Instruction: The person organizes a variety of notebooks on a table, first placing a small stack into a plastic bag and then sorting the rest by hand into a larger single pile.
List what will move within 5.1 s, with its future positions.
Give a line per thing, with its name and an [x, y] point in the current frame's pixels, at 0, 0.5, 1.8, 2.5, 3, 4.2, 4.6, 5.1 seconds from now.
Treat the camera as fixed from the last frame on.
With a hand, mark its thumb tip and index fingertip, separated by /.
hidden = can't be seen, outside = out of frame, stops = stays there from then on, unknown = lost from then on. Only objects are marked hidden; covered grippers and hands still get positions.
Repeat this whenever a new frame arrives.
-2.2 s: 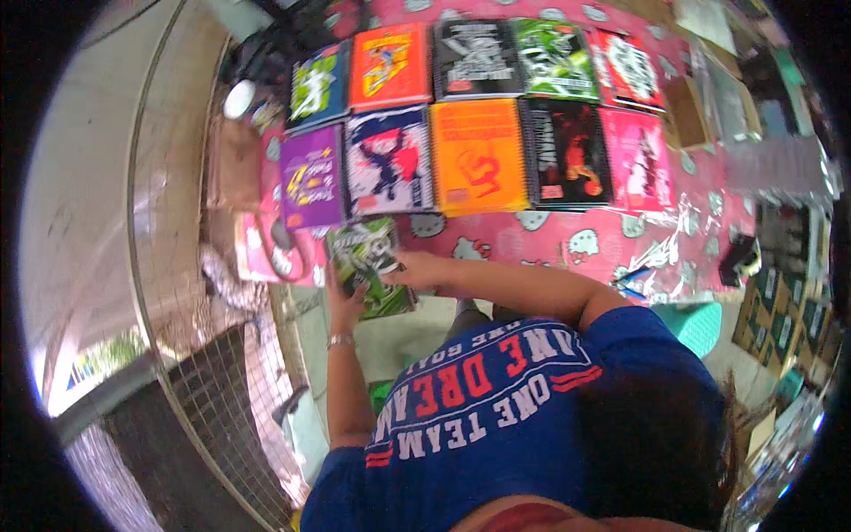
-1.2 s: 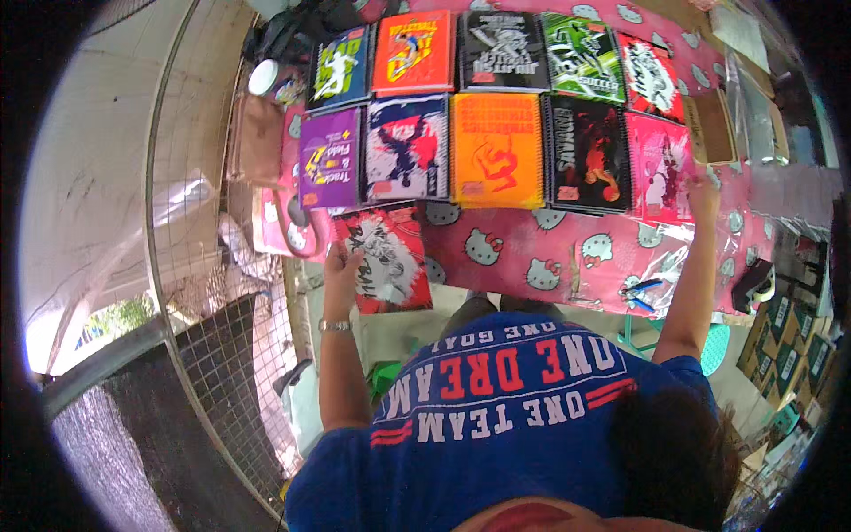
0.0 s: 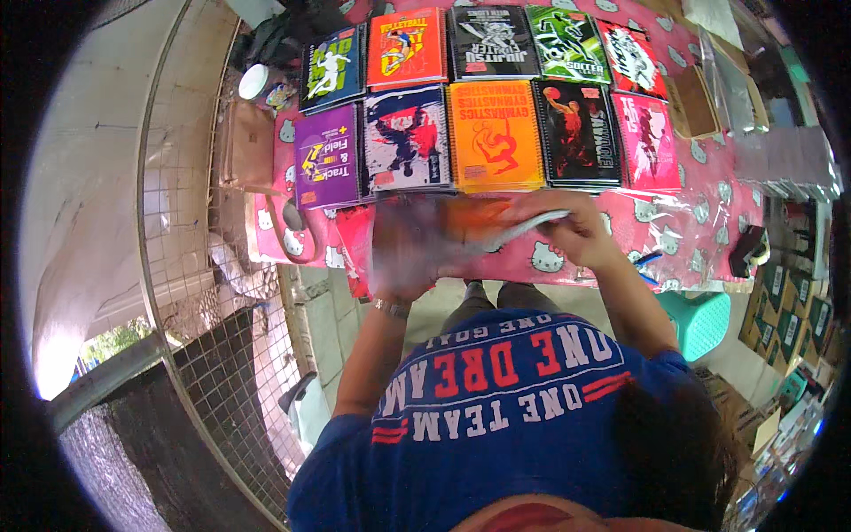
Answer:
black basketball notebook: [459, 229] [376, 255] hidden hidden hidden hidden hidden hidden
white and navy karate notebook: [406, 140] [406, 140] [355, 291] hidden hidden hidden hidden hidden
purple track and field notebook: [328, 157] [328, 157] [328, 157] [384, 244] [384, 247] hidden hidden hidden
navy and green badminton notebook: [332, 68] [332, 68] [332, 68] [332, 68] [315, 79] hidden hidden hidden
red-orange volleyball notebook: [406, 48] [406, 48] [406, 48] [406, 48] [406, 48] [382, 254] [385, 240] [371, 235]
black jiujitsu notebook: [492, 43] [492, 43] [492, 43] [492, 43] [492, 43] [492, 43] [488, 42] [479, 177]
left hand: [380, 221]/[442, 212] [364, 269]/[331, 240] [323, 290]/[334, 262] [357, 260]/[343, 242] [279, 193]/[294, 177] [361, 267]/[339, 246] [361, 218]/[345, 203] [433, 200]/[431, 170]
right hand: [539, 235]/[516, 204] [482, 213]/[456, 183] [359, 225]/[336, 217] [398, 291]/[397, 279] [338, 113]/[336, 108] [405, 187]/[388, 181] [504, 79]/[487, 50] [517, 58]/[531, 48]

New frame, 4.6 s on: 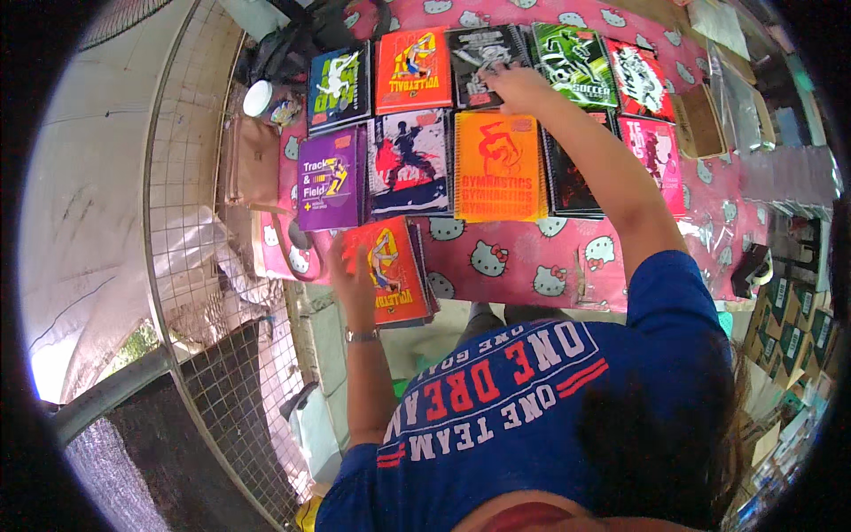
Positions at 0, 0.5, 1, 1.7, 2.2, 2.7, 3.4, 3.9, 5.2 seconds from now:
black jiujitsu notebook: [488, 64] [478, 211] [376, 277] hidden hidden hidden hidden hidden hidden
green soccer notebook: [576, 65] [575, 62] [374, 154] [394, 276] [363, 277] hidden hidden hidden hidden
red and white notebook: [641, 81] [641, 81] [641, 81] [635, 71] [447, 215] hidden hidden hidden hidden
pink tennis notebook: [656, 160] [656, 160] [656, 160] [656, 160] [652, 163] [380, 290] [402, 319] hidden hidden
orange gymnastics notebook: [499, 166] [499, 166] [499, 166] [499, 166] [499, 166] [499, 166] [425, 239] hidden hidden
black basketball notebook: [572, 173] [572, 173] [572, 173] [572, 173] [572, 173] [572, 173] [572, 173] [353, 304] [428, 268]
white and navy karate notebook: [410, 162] [410, 162] [410, 162] [410, 162] [410, 162] [410, 162] [410, 162] [410, 162] [379, 283]
purple track and field notebook: [330, 178] [330, 178] [330, 178] [330, 178] [330, 178] [330, 178] [330, 178] [330, 178] [315, 206]
left hand: [364, 245]/[347, 230] [432, 232]/[431, 200] [372, 290]/[347, 261] [376, 248]/[358, 222] [410, 241]/[394, 208] [344, 291]/[339, 271] [400, 262]/[391, 229] [359, 296]/[340, 272] [373, 287]/[343, 257]
right hand: [504, 100]/[487, 71] [517, 81]/[532, 68] [444, 175]/[428, 157] [613, 87]/[619, 85] [628, 163]/[644, 148] [422, 299]/[399, 294] [562, 221]/[549, 174] [439, 266]/[411, 265] [295, 204]/[272, 196]

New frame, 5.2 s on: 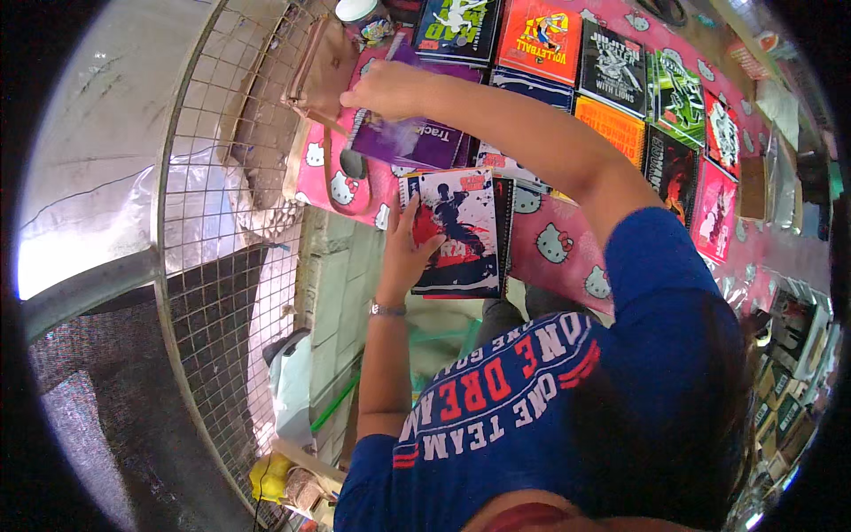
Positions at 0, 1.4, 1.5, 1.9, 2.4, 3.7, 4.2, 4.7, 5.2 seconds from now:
purple track and field notebook: [410, 126] [480, 249] hidden hidden hidden hidden hidden hidden hidden
navy and green badminton notebook: [457, 23] [425, 217] [445, 241] [444, 252] [439, 260] hidden hidden hidden hidden
red-orange volleyball notebook: [540, 39] [540, 39] [540, 39] [527, 26] [460, 136] [610, 215] [610, 215] [610, 215] hidden
black jiujitsu notebook: [614, 68] [614, 68] [614, 68] [614, 68] [614, 68] [453, 212] [442, 223] hidden hidden
green soccer notebook: [678, 97] [678, 97] [678, 97] [678, 97] [678, 97] [666, 96] [660, 88] [472, 245] [491, 245]
left hand: [436, 237]/[414, 195] [333, 214]/[369, 190] [373, 220]/[381, 203] [406, 270]/[383, 246] [390, 281]/[414, 253] [429, 238]/[408, 197] [480, 267]/[455, 217] [407, 238]/[375, 201] [493, 195]/[465, 143]
right hand: [379, 119]/[354, 103] [395, 150]/[384, 151] [402, 101]/[398, 93] [539, 3]/outside [479, 109]/[454, 56] [677, 108]/[698, 112] [665, 101]/[684, 105] [502, 248]/[488, 207] [725, 140]/[735, 148]

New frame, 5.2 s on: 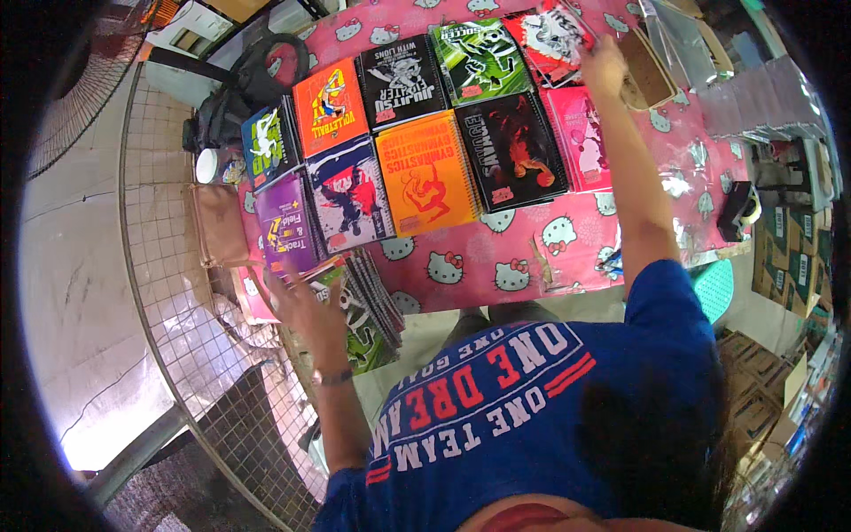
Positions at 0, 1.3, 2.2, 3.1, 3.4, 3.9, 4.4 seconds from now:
red and white notebook: [555, 43] [360, 345] hidden hidden hidden hidden hidden
pink tennis notebook: [581, 138] [330, 280] [349, 348] hidden hidden hidden hidden
black basketball notebook: [513, 150] [513, 150] [276, 312] [304, 360] [313, 373] stops
orange gymnastics notebook: [425, 174] [425, 174] [425, 174] [298, 365] [257, 398] stops
white and navy karate notebook: [350, 197] [350, 197] [350, 197] [350, 197] [348, 195] [336, 335] [357, 328]
purple track and field notebook: [286, 223] [286, 223] [286, 223] [286, 223] [286, 223] [252, 246] [259, 235]
left hand: [339, 278]/[288, 262] [308, 318]/[288, 307] [273, 354]/[247, 328] [306, 329]/[281, 316] [267, 269]/[280, 271] [245, 275]/[249, 269] [259, 257]/[260, 254]
right hand: [572, 48]/[589, 46] [381, 278]/[353, 230] [421, 231]/[412, 199] [352, 311]/[328, 291] [376, 216]/[357, 203] [305, 301]/[283, 300] [354, 335]/[327, 292]

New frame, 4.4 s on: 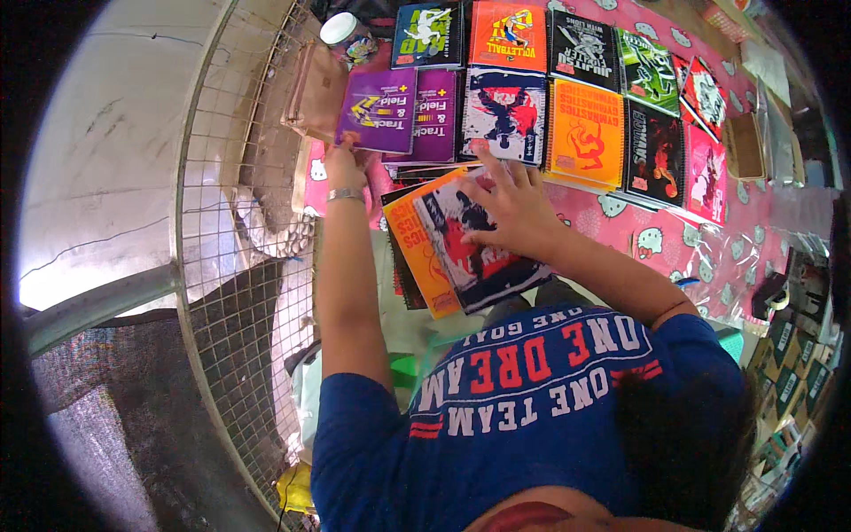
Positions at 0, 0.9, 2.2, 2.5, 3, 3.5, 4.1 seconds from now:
white and navy karate notebook: [481, 239] [444, 266] hidden hidden hidden hidden hidden
purple track and field notebook: [378, 110] [483, 189] [466, 194] [466, 194] [466, 194] hidden hidden
navy and green badminton notebook: [429, 33] [429, 33] [429, 32] [448, 4] [478, 97] [356, 164] hidden
red-orange volleyball notebook: [508, 33] [508, 33] [508, 33] [517, 36] [497, 33] [437, 187] [474, 228]
left hand: [357, 136]/[358, 134] [419, 254]/[383, 223] [455, 52]/[432, 29] [427, 22]/[421, 11] [436, 58]/[443, 55] [365, 221]/[328, 179] [499, 106]/[510, 70]
right hand: [468, 246]/[463, 189] [535, 171]/[493, 143] [518, 51]/[540, 35] [512, 47]/[539, 27] [519, 26]/[532, 21] [456, 196]/[480, 118] [653, 77]/[668, 82]

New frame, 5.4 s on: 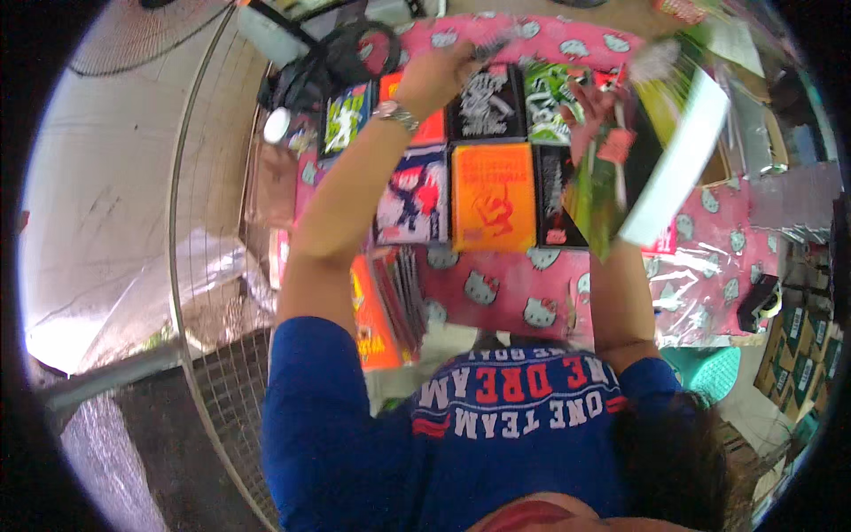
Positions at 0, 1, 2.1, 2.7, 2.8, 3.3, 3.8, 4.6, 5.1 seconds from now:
green soccer notebook: [638, 153] [363, 318] hidden hidden hidden hidden hidden hidden hidden
pink tennis notebook: [646, 204] [646, 204] [346, 280] [356, 309] [344, 315] [344, 315] hidden hidden hidden
black basketball notebook: [555, 196] [555, 196] [555, 196] [579, 208] [546, 207] [438, 293] [349, 361] [316, 337] hidden
orange gymnastics notebook: [493, 197] [493, 197] [493, 197] [493, 197] [493, 197] [493, 197] [331, 283] [350, 314] [350, 314]
white and navy karate notebook: [414, 197] [414, 197] [414, 197] [414, 197] [414, 197] [414, 197] [414, 197] [301, 188] [348, 322]
left hand: [471, 69]/[468, 53] [341, 252]/[311, 218] [334, 317]/[312, 290] [327, 273]/[325, 247] [365, 252]/[392, 234] [289, 342]/[296, 341] [289, 314]/[297, 290] [293, 226]/[255, 192] [327, 355]/[312, 353]
right hand: [627, 123]/[606, 95] [657, 136]/[673, 137] [403, 265]/[383, 218] [573, 257]/[566, 229] [548, 255]/[541, 228] [509, 242]/[498, 217] [379, 350]/[351, 339] [305, 214]/[289, 204] [358, 178]/[364, 144]

